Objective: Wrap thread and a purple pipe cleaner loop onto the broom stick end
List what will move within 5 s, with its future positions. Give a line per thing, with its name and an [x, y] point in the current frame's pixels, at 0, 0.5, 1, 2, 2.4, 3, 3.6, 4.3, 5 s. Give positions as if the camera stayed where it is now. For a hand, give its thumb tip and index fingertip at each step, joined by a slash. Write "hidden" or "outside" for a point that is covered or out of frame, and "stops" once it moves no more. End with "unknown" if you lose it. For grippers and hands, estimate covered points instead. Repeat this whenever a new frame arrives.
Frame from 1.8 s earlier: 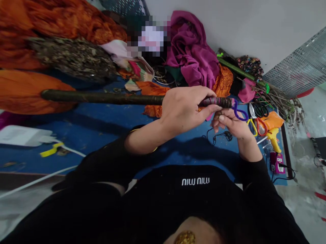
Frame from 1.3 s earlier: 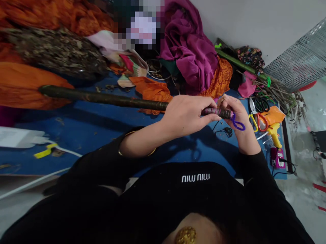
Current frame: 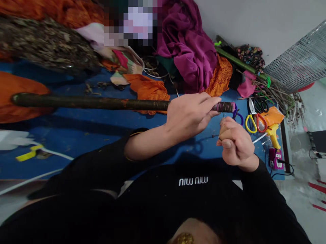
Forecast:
dark broom stick with orange-wrapped head and purple loop: [110, 104] [115, 105] [111, 104] [101, 96] [98, 95] [94, 94] [89, 93] [100, 94] [117, 105]
black thread: [223, 117] [226, 128] [226, 122] [224, 119] [210, 120] [207, 117] [210, 125] [214, 137] [212, 146]
left hand: [217, 111]/[219, 100] [218, 113]/[219, 104] [216, 112]/[220, 103] [217, 105]/[215, 101] [217, 104]/[214, 99] [217, 102]/[215, 97] [218, 101]/[215, 95] [208, 107]/[211, 100] [212, 125]/[214, 120]
right hand: [223, 145]/[218, 151] [240, 143]/[228, 147] [202, 145]/[201, 150] [188, 145]/[192, 146] [285, 133]/[279, 140] [224, 111]/[230, 115] unknown

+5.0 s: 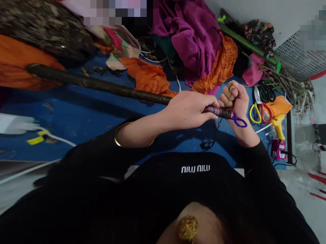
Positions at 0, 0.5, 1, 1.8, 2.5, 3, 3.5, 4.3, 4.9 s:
dark broom stick with orange-wrapped head and purple loop: [113, 89] [119, 90] [115, 88] [101, 80] [100, 81] [98, 80] [94, 79] [83, 75] [84, 82]
black thread: [214, 136] [214, 136] [219, 120] [216, 114] [222, 112] [216, 112] [216, 112] [226, 121] [221, 128]
left hand: [214, 114]/[216, 109] [214, 117]/[215, 118] [215, 113]/[219, 111] [214, 98]/[221, 94] [214, 97]/[222, 92] [214, 97]/[222, 93] [218, 96]/[219, 93] [218, 92]/[218, 84] [216, 104]/[212, 93]
right hand: [231, 72]/[231, 94] [220, 84]/[226, 105] [235, 97]/[227, 108] [213, 126]/[220, 135] [222, 122]/[231, 137] [211, 125]/[217, 134] [216, 122]/[220, 124] [218, 119]/[221, 100] [213, 92]/[219, 101]

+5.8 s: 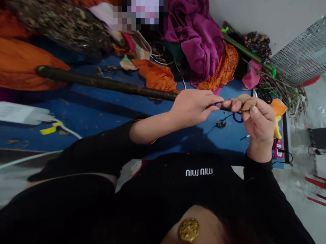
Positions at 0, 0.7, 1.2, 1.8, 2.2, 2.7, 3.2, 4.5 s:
dark broom stick with orange-wrapped head and purple loop: [116, 85] [124, 97] [123, 90] [127, 88] [128, 87] [113, 70] [113, 72] [121, 67]
black thread: [223, 121] [218, 116] [224, 111] [226, 112] [226, 115] [229, 96] hidden [213, 125]
left hand: [217, 107]/[223, 103] [219, 113]/[219, 104] [219, 108]/[219, 101] [215, 107]/[216, 95] [218, 110]/[218, 100] [221, 85]/[217, 85] [220, 89]/[218, 89] [236, 81]/[228, 82]
right hand: [249, 108]/[241, 119] [248, 105]/[238, 119] [218, 129]/[215, 135] [205, 128]/[204, 131] [196, 125]/[195, 126] [217, 122]/[219, 125] unknown

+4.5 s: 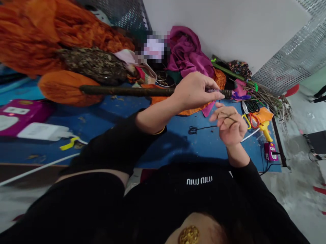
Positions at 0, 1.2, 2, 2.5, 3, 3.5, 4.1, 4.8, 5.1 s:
dark broom stick with orange-wrapped head and purple loop: [138, 91] [131, 113] [133, 112] [134, 111] [132, 110] [135, 110] [135, 111] [135, 117] [134, 116]
black thread: [206, 127] [219, 121] [223, 129] [215, 140] [211, 138] [210, 155] [213, 152] [222, 126] [221, 130]
left hand: [222, 94]/[217, 96] [211, 136]/[211, 131] [210, 132]/[216, 128] [212, 126]/[217, 122] [214, 126]/[216, 121] [210, 124]/[215, 120] [211, 126]/[214, 118] [211, 138]/[213, 133] [212, 139]/[213, 133]
right hand: [237, 122]/[223, 129] [221, 101]/[219, 114] [231, 128]/[227, 135] [211, 150]/[217, 157] [208, 146]/[211, 149] [221, 150]/[212, 155] [233, 137]/[229, 149] [225, 109]/[221, 120] [226, 113]/[224, 126]

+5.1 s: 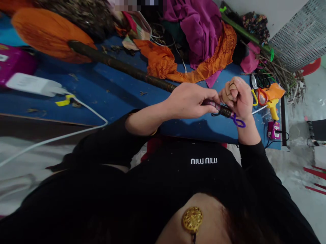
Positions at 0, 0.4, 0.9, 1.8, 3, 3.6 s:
dark broom stick with orange-wrapped head and purple loop: [127, 70] [130, 71] [127, 69] [129, 67] [131, 48] [151, 51]
black thread: [227, 98] [231, 102] [226, 114] [228, 112] [242, 104] [224, 111]
left hand: [216, 109]/[217, 104] [216, 110]/[221, 108] [218, 106]/[224, 104] [222, 102]/[220, 100] [231, 61]/[226, 61] [243, 66]/[236, 67]
right hand: [235, 76]/[231, 96] [248, 90]/[238, 107] [222, 119]/[219, 124] [209, 118]/[211, 121] [261, 131]/[258, 134] [237, 92]/[229, 96]

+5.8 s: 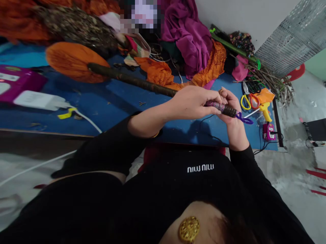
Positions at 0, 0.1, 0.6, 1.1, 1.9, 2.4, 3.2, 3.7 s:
dark broom stick with orange-wrapped head and purple loop: [142, 84] [140, 84] [140, 86] [141, 86] [132, 75] [131, 68] [137, 69] [139, 71]
black thread: [208, 119] [208, 122] [206, 126] [210, 127] [250, 111] [219, 101] [226, 108] [224, 117]
left hand: [217, 110]/[220, 105] [218, 112]/[220, 109] [217, 114]/[220, 110] [218, 116]/[221, 115] [222, 83]/[228, 78] [222, 69]/[227, 63] [226, 77]/[224, 73] [225, 77]/[225, 71]
right hand: [217, 87]/[224, 96] [219, 81]/[225, 95] [230, 79]/[225, 99] [229, 100]/[223, 112] [268, 139]/[267, 142] [238, 108]/[240, 101] [258, 81]/[237, 97] [251, 86]/[245, 101]

